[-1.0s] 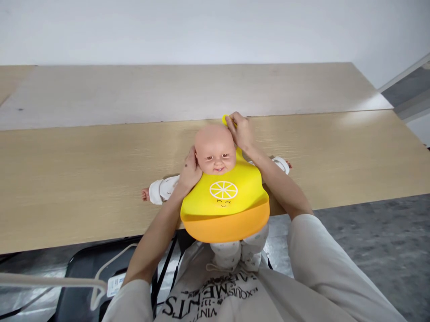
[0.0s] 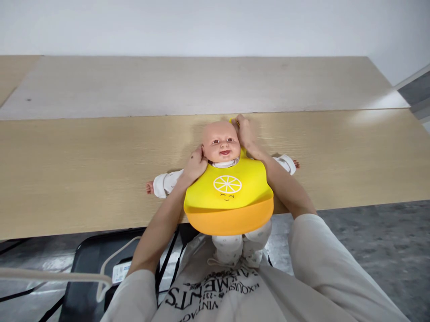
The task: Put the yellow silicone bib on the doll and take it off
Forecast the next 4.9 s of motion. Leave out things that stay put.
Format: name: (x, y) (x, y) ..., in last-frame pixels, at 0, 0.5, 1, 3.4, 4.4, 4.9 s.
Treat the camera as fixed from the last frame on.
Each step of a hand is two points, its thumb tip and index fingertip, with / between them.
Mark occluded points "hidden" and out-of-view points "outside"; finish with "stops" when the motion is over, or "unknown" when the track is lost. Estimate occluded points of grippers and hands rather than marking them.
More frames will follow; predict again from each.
yellow silicone bib with orange pocket: (228, 195) (229, 194) (230, 193) (336, 167) stops
baby doll in white onesie: (225, 167) (225, 167) (225, 167) (225, 167) (234, 190) (236, 186)
left hand: (205, 157)/(209, 152) (205, 157)/(210, 153) (203, 156)/(207, 150) (193, 191)/(194, 184) (215, 182)/(210, 176) (221, 179)/(216, 176)

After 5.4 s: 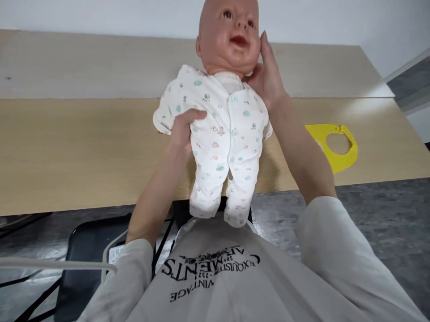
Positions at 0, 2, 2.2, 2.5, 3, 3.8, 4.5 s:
baby doll in white onesie: (225, 121) (205, 104) (205, 104) (208, 106) (209, 108) (206, 105) (206, 105)
left hand: (206, 114)/(210, 104) (191, 87)/(191, 88) (191, 87)/(191, 88) (192, 87)/(192, 88) (191, 88)/(191, 89) (183, 111)/(185, 112) (187, 167)/(183, 172)

